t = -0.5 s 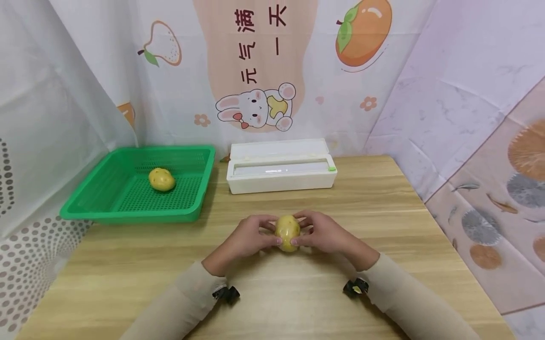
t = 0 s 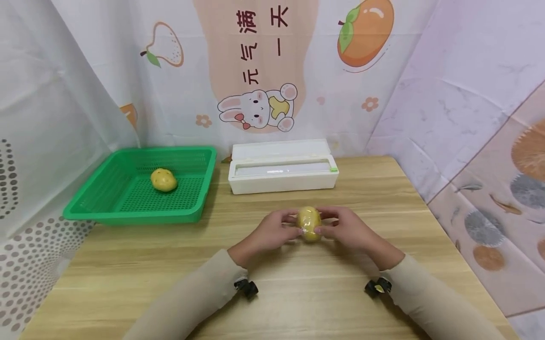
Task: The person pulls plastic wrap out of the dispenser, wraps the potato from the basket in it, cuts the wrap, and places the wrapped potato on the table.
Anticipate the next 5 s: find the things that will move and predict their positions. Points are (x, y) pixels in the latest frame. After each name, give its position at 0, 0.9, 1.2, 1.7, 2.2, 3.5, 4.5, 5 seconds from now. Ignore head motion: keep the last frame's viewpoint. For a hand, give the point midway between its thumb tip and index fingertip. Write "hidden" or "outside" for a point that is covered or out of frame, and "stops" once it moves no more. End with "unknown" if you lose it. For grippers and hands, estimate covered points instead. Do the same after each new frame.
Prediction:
plastic-wrapped yellow potato: (309, 224) (348, 201) (354, 190) (353, 178) (352, 174) (350, 174) hidden hidden
left hand: (302, 223) (343, 207) (352, 198) (362, 194) (358, 188) (303, 192) (237, 175) (241, 175)
right hand: (313, 221) (355, 199) (362, 187) (361, 176) (359, 172) (351, 164) (328, 173) (322, 174)

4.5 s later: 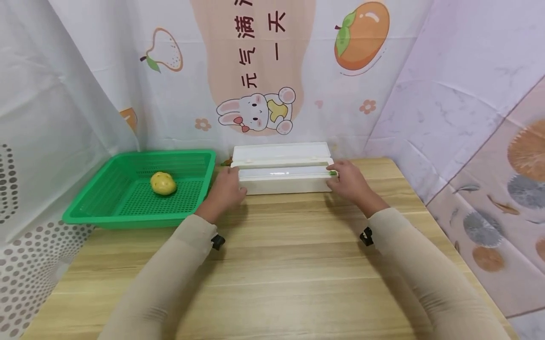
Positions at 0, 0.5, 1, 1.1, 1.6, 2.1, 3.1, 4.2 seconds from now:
left hand: (237, 178) (240, 178) (240, 173) (240, 173) (242, 172) (245, 173) (237, 172) (262, 165)
right hand: (327, 175) (321, 176) (321, 171) (320, 170) (319, 164) (320, 163) (322, 161) (322, 157)

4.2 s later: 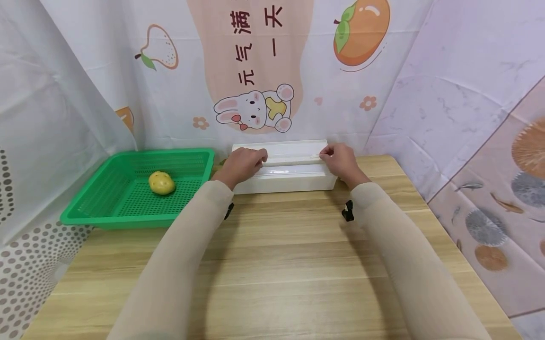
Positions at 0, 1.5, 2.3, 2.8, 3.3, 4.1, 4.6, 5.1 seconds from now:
clear plastic wrap sheet: (288, 165) (281, 166) (281, 161) (280, 156) (280, 150) (281, 141) (281, 136) (280, 133)
left hand: (261, 163) (235, 163) (228, 152) (225, 144) (222, 133) (215, 112) (210, 102) (205, 96)
right hand: (321, 155) (322, 158) (327, 149) (330, 141) (335, 130) (343, 114) (348, 102) (353, 95)

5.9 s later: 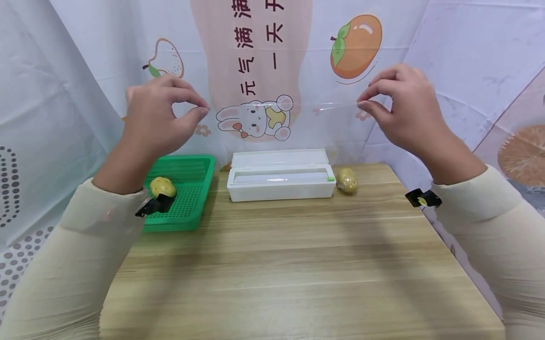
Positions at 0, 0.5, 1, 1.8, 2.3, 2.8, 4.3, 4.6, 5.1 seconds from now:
clear plastic wrap sheet: (282, 138) (284, 143) (289, 171) (289, 229) (288, 241) (289, 243) stops
left hand: (201, 105) (196, 120) (194, 174) (215, 283) (231, 301) (235, 301) (238, 305) (235, 281) (214, 211)
right hand: (363, 103) (376, 114) (384, 157) (370, 268) (349, 293) (345, 292) (327, 233) stops

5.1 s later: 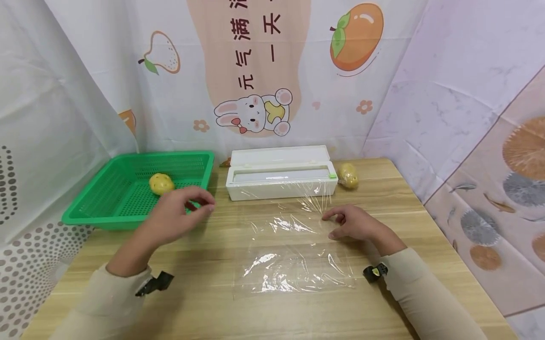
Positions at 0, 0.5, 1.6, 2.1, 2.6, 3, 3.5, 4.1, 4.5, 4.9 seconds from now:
yellow potato: (162, 184) (162, 184) (162, 184) (162, 185) (162, 183) (163, 182) (164, 170) (164, 150) (169, 148) (178, 156)
left hand: (210, 208) (169, 150) (139, 166) (153, 182) (151, 185) (155, 182) (155, 166) (156, 144) (160, 144) (166, 154)

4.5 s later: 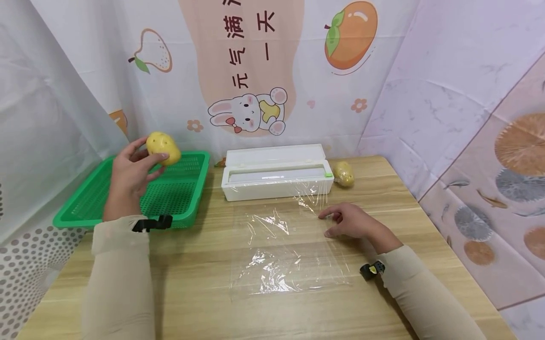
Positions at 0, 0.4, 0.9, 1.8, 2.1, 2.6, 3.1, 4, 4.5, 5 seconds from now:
yellow potato: (163, 149) (171, 157) (201, 168) (258, 202) (273, 218) (285, 240) (286, 249) stops
left hand: (152, 144) (159, 155) (192, 167) (247, 202) (264, 218) (276, 236) (278, 244) (267, 244) (245, 266) (242, 284)
right hand: (322, 228) (322, 228) (321, 228) (322, 228) (322, 228) (321, 228) (322, 228) (323, 227) (329, 224) (334, 281)

